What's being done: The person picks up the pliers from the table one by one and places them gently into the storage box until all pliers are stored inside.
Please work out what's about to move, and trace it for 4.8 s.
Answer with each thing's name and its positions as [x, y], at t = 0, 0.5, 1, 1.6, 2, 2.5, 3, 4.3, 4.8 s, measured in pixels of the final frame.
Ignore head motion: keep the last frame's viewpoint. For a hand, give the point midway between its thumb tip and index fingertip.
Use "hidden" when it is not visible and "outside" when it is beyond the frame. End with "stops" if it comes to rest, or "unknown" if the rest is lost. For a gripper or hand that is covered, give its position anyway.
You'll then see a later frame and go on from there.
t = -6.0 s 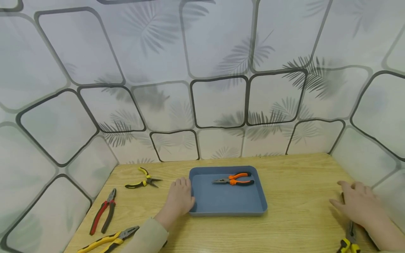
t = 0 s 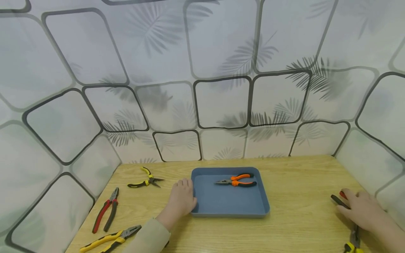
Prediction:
red and black combination pliers: [347, 205] [344, 202] [341, 201] [334, 198] [328, 197] [322, 197] [315, 197] [307, 196] [306, 196]
right hand: [339, 198] [336, 194] [331, 193] [323, 190] [316, 190] [310, 192] [303, 193] [294, 192] [294, 192]

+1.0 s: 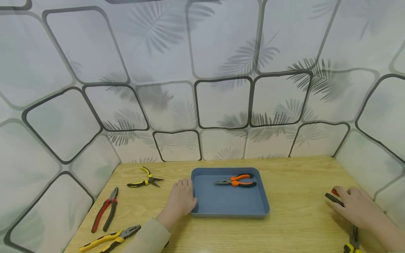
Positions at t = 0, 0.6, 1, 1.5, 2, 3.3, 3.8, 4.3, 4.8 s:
red and black combination pliers: [340, 202] [334, 199] [328, 198] [322, 198] [315, 198] [307, 197] [306, 197] [302, 195] [296, 192]
right hand: [331, 194] [323, 191] [316, 191] [310, 192] [303, 194] [294, 192] [294, 193] [290, 191] [284, 187]

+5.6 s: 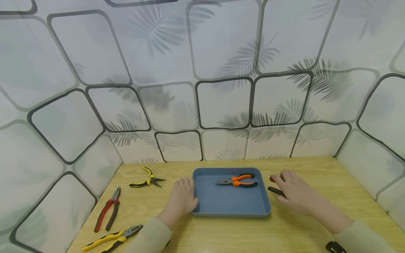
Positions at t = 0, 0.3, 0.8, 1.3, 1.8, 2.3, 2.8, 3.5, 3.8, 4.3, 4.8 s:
red and black combination pliers: [285, 190] [282, 190] [277, 191] [273, 191] [266, 190] [260, 190] [254, 190] [248, 190] [245, 192] [240, 193] [239, 194]
right hand: [273, 185] [270, 185] [264, 185] [259, 185] [252, 186] [245, 186] [240, 187] [233, 189] [230, 190] [225, 191] [223, 193]

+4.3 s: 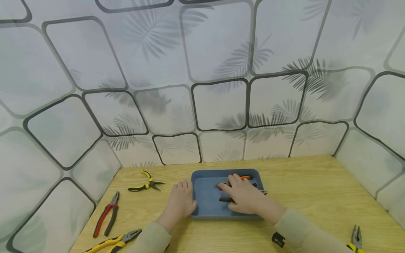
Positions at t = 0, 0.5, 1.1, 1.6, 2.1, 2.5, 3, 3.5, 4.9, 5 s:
right hand: [223, 193] [222, 194] [222, 194] [222, 194] [225, 194] [225, 193] [227, 195] [228, 195] [238, 196] [239, 197]

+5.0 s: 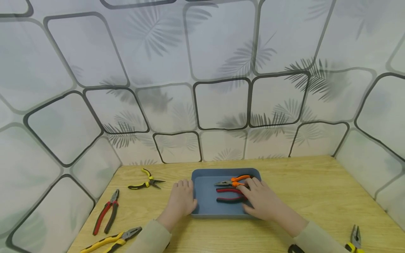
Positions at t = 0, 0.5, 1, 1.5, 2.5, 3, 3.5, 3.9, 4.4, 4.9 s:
right hand: [240, 196] [244, 197] [248, 196] [253, 197] [263, 200] [267, 202] [271, 204] [274, 206] [278, 209] [283, 210]

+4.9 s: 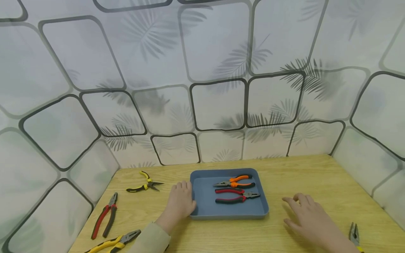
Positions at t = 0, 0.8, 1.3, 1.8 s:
right hand: [282, 210] [293, 211] [298, 214] [306, 219]

